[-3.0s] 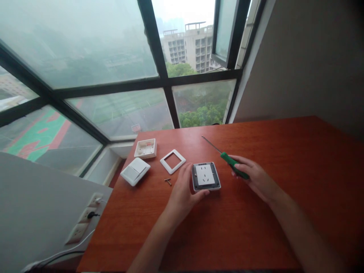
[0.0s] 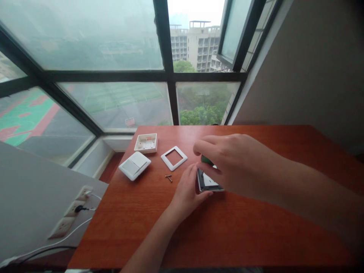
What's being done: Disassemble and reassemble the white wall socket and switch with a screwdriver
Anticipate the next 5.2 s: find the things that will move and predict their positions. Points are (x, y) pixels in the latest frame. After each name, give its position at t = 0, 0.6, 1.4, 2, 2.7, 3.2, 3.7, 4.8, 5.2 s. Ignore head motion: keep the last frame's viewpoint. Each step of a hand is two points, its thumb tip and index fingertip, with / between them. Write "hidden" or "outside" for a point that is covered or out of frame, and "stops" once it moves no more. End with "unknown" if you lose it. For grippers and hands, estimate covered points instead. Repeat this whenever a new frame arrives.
green-handled screwdriver: (206, 161) (209, 158) (208, 159) (208, 151) (209, 150) (208, 150) (206, 150) stops
right hand: (205, 163)/(205, 160) (201, 143)/(207, 140) (201, 145)/(209, 144) (206, 150)/(202, 145) (202, 147)/(206, 142) (205, 150)/(202, 142) (203, 149)/(201, 142) (203, 154)/(197, 145) (198, 150)/(201, 144)

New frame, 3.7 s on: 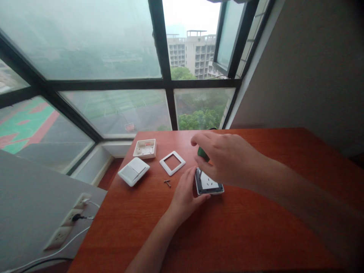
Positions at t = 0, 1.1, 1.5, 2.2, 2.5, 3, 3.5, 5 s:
right hand: (199, 154)/(197, 147) (199, 159)/(193, 150) (194, 155)/(197, 149) (197, 154)/(198, 150) (200, 151)/(194, 142) (201, 153)/(197, 148) (202, 154)/(198, 150) (194, 160)/(209, 155)

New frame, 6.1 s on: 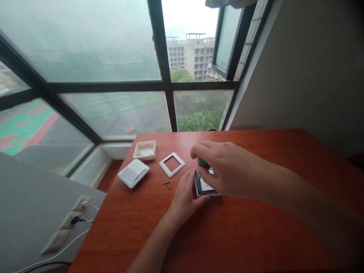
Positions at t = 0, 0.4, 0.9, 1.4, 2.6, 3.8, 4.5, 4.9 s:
green-handled screwdriver: (201, 162) (203, 158) (201, 161) (225, 158) (221, 169) (221, 170) (222, 168) (221, 167)
white wall socket with back box: (206, 185) (208, 183) (209, 185) (208, 181) (203, 178) (203, 178) (206, 177) (206, 177)
white socket cover frame: (172, 165) (172, 165) (172, 165) (172, 165) (175, 164) (208, 175) stops
left hand: (207, 196)/(200, 171) (207, 197)/(201, 171) (207, 198)/(202, 174) (206, 197)/(197, 169) (173, 173)/(175, 164) (195, 185)/(201, 181) (194, 182)/(196, 169) (200, 186)/(196, 165)
right hand: (204, 167)/(198, 163) (196, 161)/(206, 157) (194, 163)/(201, 160) (229, 143)/(231, 149) (217, 173)/(216, 173) (217, 172)/(216, 173) (215, 173)/(218, 172) (216, 172)/(217, 169)

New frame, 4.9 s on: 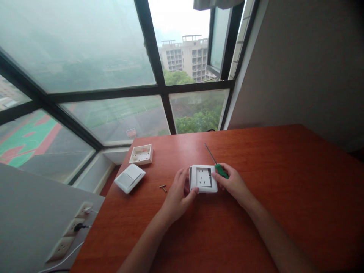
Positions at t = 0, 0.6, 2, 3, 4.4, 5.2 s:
green-handled screwdriver: (218, 168) (215, 168) (216, 169) (220, 173) (269, 163) (223, 166)
white wall socket with back box: (202, 179) (202, 179) (202, 180) (202, 180) (248, 162) (251, 161)
white socket cover frame: (204, 178) (202, 178) (202, 179) (202, 179) (248, 161) (251, 160)
left hand: (197, 188)/(193, 168) (198, 191)/(191, 167) (199, 193)/(192, 167) (191, 181)/(188, 171) (245, 175)/(243, 163) (212, 184)/(214, 178)
right hand: (213, 173)/(214, 170) (210, 173)/(210, 166) (211, 174)/(212, 166) (214, 175)/(214, 175) (257, 161)/(258, 160) (220, 170)/(219, 167)

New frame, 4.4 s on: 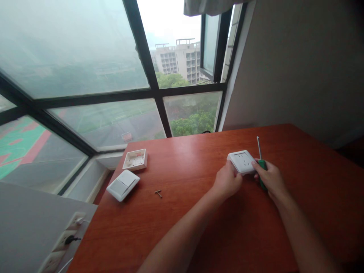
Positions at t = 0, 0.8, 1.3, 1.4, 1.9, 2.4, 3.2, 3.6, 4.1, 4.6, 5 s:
green-handled screwdriver: (262, 163) (218, 168) (211, 172) (210, 172) (211, 172) (210, 171) (209, 175) (209, 174) (209, 173) (209, 174) (206, 172)
empty white back box: (135, 159) (135, 159) (135, 159) (136, 160) (157, 160) (198, 189) (198, 190) (197, 191) (197, 191) (197, 191) (196, 188)
left hand: (239, 175)/(237, 164) (207, 187)/(210, 180) (138, 171)/(135, 163) (142, 169)/(139, 164) (161, 169)/(162, 172) (192, 189)/(191, 183) (187, 189)/(188, 179) (187, 188)/(186, 177) (138, 177)/(127, 165) (135, 187)/(127, 173) (135, 185)/(127, 172)
right hand: (251, 162)/(252, 160) (215, 172)/(214, 169) (207, 177)/(205, 174) (207, 178)/(206, 175) (207, 177)/(206, 175) (207, 176)/(205, 173) (206, 181)/(204, 175) (206, 179)/(204, 175) (206, 178)/(204, 175) (206, 181)/(204, 175) (204, 177)/(203, 172)

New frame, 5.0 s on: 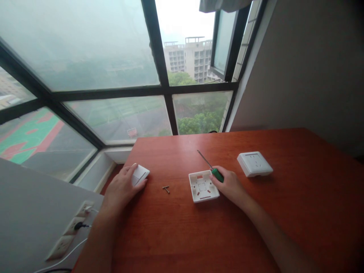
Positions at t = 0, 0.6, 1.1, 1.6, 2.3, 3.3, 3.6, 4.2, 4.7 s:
green-handled screwdriver: (214, 171) (218, 171) (224, 178) (237, 240) (235, 241) (239, 239) (240, 239) stops
white rocker switch: (138, 176) (158, 180) (189, 201) (191, 202) (195, 203) (190, 206) stops
white switch cover frame: (138, 177) (158, 181) (189, 202) (192, 203) (195, 204) (165, 178) (165, 177) (164, 177) (173, 168)
left hand: (143, 178)/(136, 165) (160, 186)/(159, 166) (189, 213)/(190, 188) (194, 213)/(192, 187) (197, 214)/(196, 188) (171, 183)/(168, 167) (165, 178)/(163, 167) (163, 188)/(160, 171) (170, 177)/(171, 161)
right hand: (212, 176)/(210, 171) (213, 177)/(212, 171) (224, 183)/(220, 174) (246, 250)/(230, 233) (244, 252)/(228, 234) (249, 254)/(238, 235) (247, 249)/(237, 232) stops

